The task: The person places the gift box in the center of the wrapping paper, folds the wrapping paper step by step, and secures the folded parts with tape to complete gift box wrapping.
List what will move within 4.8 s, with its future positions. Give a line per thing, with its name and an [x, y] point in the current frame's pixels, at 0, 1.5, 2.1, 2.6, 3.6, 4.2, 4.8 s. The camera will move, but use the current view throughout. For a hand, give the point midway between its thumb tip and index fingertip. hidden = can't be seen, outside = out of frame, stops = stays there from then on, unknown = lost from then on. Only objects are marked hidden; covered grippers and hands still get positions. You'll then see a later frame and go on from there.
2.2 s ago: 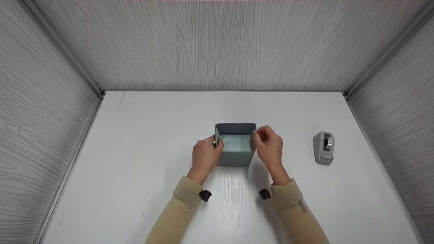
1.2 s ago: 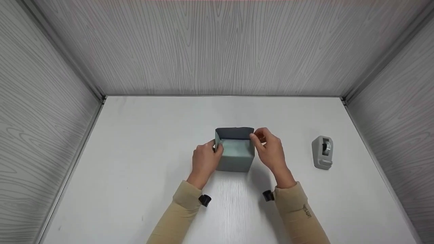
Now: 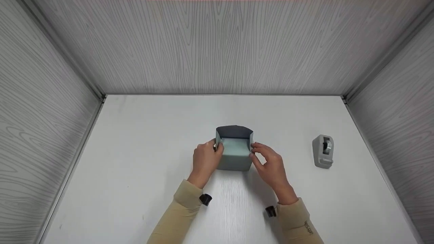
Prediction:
right hand: [248, 149] [241, 145] [242, 149] [236, 145] [245, 133] [241, 131] [239, 129]

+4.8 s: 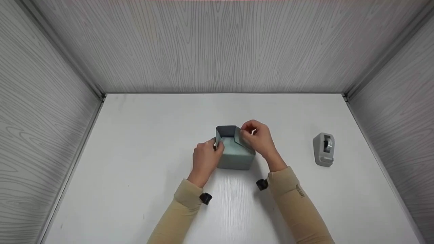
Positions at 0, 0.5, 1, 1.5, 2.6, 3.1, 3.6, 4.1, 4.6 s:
right hand: [239, 127] [234, 124] [238, 125] [240, 146] [240, 150] stops

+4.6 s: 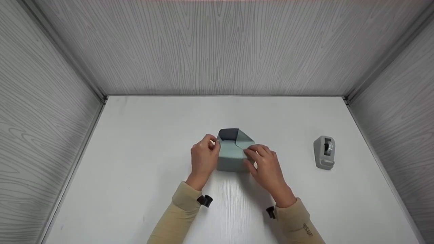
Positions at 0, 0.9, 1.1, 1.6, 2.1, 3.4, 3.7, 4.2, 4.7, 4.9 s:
left hand: [215, 138] [218, 136] [217, 141] [224, 145] [229, 145] [226, 150] [229, 147] [232, 146] [224, 133] [224, 133]

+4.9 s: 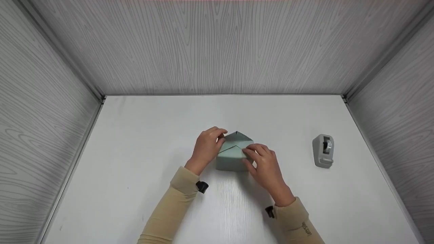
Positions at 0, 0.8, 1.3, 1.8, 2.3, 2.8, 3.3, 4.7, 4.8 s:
left hand: [223, 132] [225, 132] [228, 131] [231, 129] [232, 130] [231, 144] [230, 152] [227, 147] [227, 147]

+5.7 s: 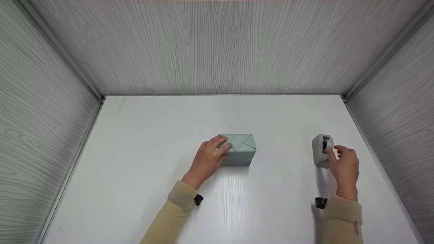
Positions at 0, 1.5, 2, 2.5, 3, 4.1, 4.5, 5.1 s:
right hand: [327, 144] [325, 152] [325, 155] [325, 161] [323, 161] [324, 166] [297, 161] [246, 170]

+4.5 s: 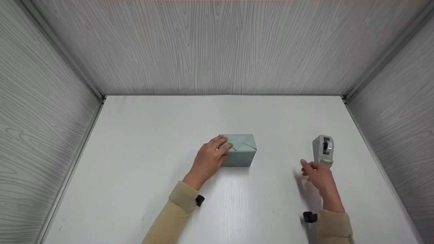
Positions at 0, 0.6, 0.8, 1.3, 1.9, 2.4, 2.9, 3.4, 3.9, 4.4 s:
left hand: [227, 147] [227, 147] [227, 147] [225, 146] [228, 147] [229, 147] [228, 146] [225, 149] [216, 148] [219, 147]
right hand: [298, 162] [246, 170] [238, 165] [232, 155] [233, 154] [232, 153] [234, 157] [245, 159] [254, 150] [248, 150]

